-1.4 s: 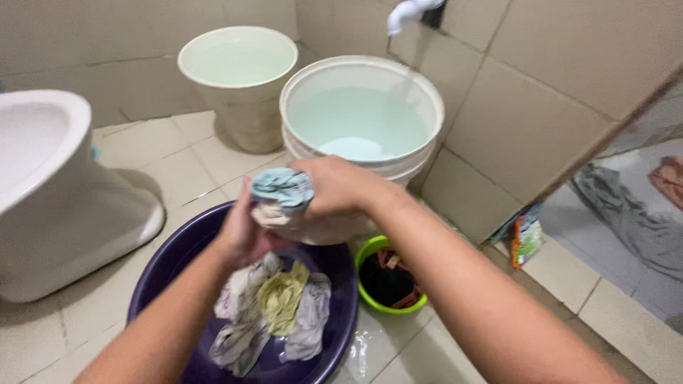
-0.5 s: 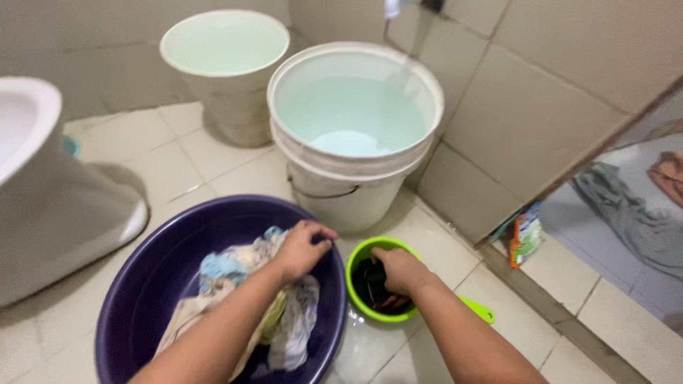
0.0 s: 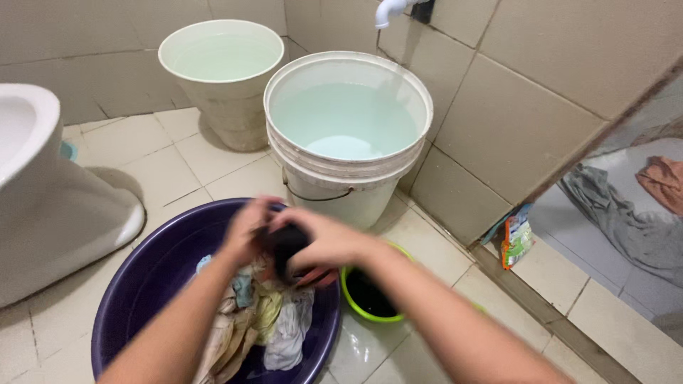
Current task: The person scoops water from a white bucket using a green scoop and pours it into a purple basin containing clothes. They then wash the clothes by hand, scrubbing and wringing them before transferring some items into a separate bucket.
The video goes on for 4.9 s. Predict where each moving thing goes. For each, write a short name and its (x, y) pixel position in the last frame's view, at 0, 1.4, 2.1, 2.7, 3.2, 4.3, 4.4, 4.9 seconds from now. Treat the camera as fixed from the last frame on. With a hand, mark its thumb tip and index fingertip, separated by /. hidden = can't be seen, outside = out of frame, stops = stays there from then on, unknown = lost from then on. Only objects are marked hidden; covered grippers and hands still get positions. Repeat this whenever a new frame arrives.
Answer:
green plastic scoop: (376, 290) (376, 290) (394, 257) (476, 179) (454, 186) (456, 192) (455, 197) (461, 181)
bundle of black clothes with orange trim: (296, 254) (287, 294) stops
left hand: (262, 200)/(279, 203) (257, 199)/(272, 208) (322, 185)/(319, 187) (379, 152)/(372, 150) (340, 133)/(335, 145) (401, 106)/(405, 122) (365, 118)/(363, 132) (410, 105)/(407, 125)
right hand: (296, 271)/(279, 234) (295, 269)/(296, 228) (398, 306)/(409, 297) (492, 227)/(496, 201) (491, 206)/(493, 204) (485, 185)/(489, 180) (484, 185)/(488, 180) (496, 184)/(498, 178)

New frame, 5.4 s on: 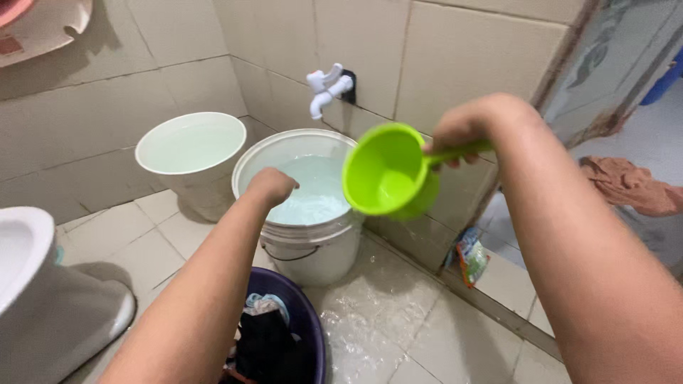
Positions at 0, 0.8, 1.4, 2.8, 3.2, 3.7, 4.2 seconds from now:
green plastic scoop: (390, 171) (271, 186) (190, 178) (286, 201) (266, 190) (220, 163) (162, 154)
left hand: (294, 188)/(290, 189) (220, 185)/(230, 175) (213, 232)/(218, 234) (244, 209)/(246, 192) (232, 213)/(232, 206) (211, 184)/(204, 168) (180, 194)/(154, 174)
right hand: (428, 159)/(441, 173) (307, 186)/(312, 200) (254, 196)/(272, 184) (318, 204)/(326, 201) (312, 202)/(332, 200) (280, 180)/(302, 173) (250, 180)/(272, 173)

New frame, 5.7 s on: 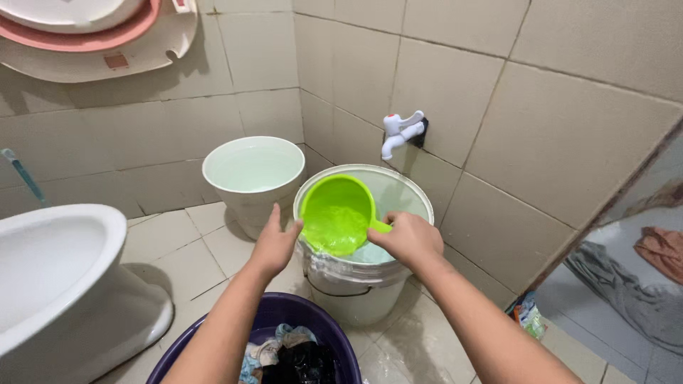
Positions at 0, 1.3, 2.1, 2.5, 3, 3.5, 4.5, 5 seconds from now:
green plastic scoop: (338, 215) (341, 171) (346, 243) (335, 224) (335, 201) (301, 204) (370, 213) (343, 235)
left hand: (302, 220)/(275, 203) (317, 225)/(284, 186) (338, 233)/(315, 203) (320, 231)/(282, 211) (290, 252)/(275, 237) (273, 262)/(275, 254) (328, 226)/(315, 201) (334, 228)/(316, 203)
right hand: (372, 234)/(389, 224) (379, 211)/(396, 203) (360, 250)/(374, 253) (371, 234)/(387, 240) (373, 230)/(392, 219) (343, 233)/(361, 220) (391, 230)/(393, 229) (355, 241)/(368, 251)

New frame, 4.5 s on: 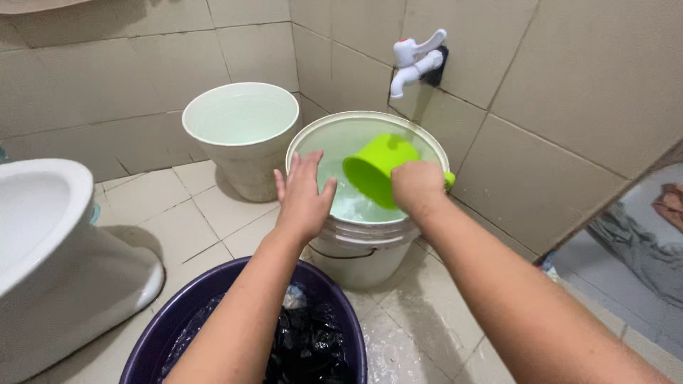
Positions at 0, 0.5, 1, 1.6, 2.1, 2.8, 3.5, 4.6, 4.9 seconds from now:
green plastic scoop: (380, 169) (349, 192) (346, 152) (305, 149) (251, 154) (323, 130) (341, 192) (295, 180) (272, 193)
left hand: (333, 181)/(318, 153) (340, 184)/(319, 155) (280, 157)/(271, 148) (236, 154)/(242, 159) (181, 156)/(202, 166) (223, 180)/(226, 174) (272, 199)/(276, 189) (239, 188)/(229, 177) (250, 231)/(237, 229)
right hand: (404, 187)/(405, 187) (362, 199)/(377, 210) (381, 174)/(407, 162) (351, 176)/(378, 161) (316, 185)/(342, 171) (374, 184)/(390, 172) (357, 204)/(373, 209) (346, 206)/(364, 184) (340, 230)/(353, 214)

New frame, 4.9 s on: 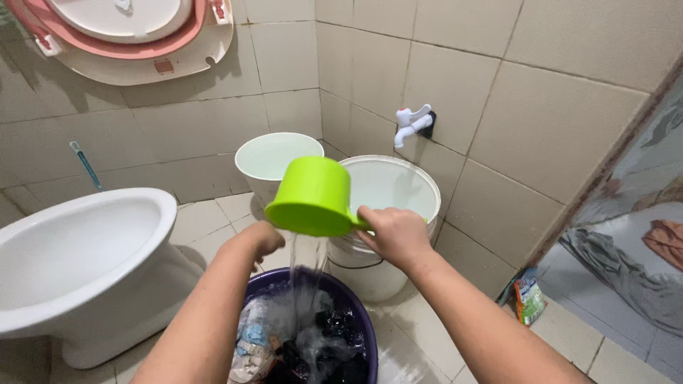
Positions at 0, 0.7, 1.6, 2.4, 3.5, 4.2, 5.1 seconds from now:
green plastic scoop: (314, 197) (406, 302) (399, 317) stops
pale blue garment: hidden hidden (305, 297) (305, 297) (310, 308) (290, 318) (282, 299)
left hand: (285, 240)/(274, 241) (368, 313)/(366, 325) (359, 309)/(357, 316) (288, 349)/(265, 335) (293, 355)/(283, 343) (279, 283)/(280, 294) (287, 316)/(279, 301)
right hand: (356, 231)/(365, 219) (452, 297)/(458, 316) (409, 308)/(403, 296) (298, 375)/(303, 329) (305, 333)/(297, 326) (302, 288)/(288, 308) (288, 320)/(287, 305)

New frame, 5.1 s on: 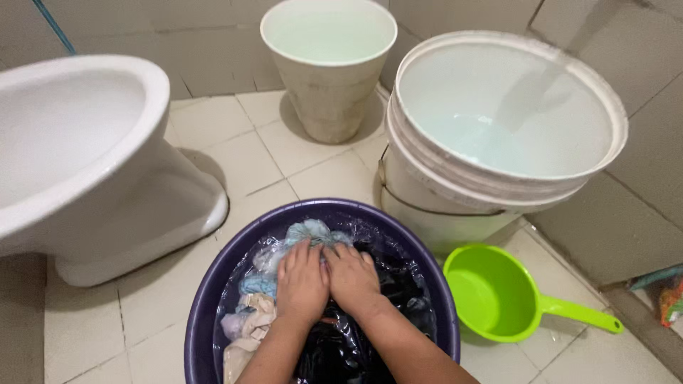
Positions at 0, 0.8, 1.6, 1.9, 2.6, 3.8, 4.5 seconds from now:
pale blue garment: (317, 237) (339, 272) (330, 258) (330, 260) (345, 250) (334, 273) (312, 266)
left hand: (325, 262)/(316, 241) (320, 231)/(323, 239) (308, 240)/(295, 236) (333, 282)/(321, 265) (360, 239)/(353, 248) (315, 296)/(309, 287) (294, 247)/(293, 253)
right hand: (325, 266)/(325, 246) (341, 237)/(327, 254) (340, 230)/(346, 236) (333, 277)/(333, 258) (348, 228)/(334, 246) (338, 289)/(336, 286) (334, 269)/(340, 264)

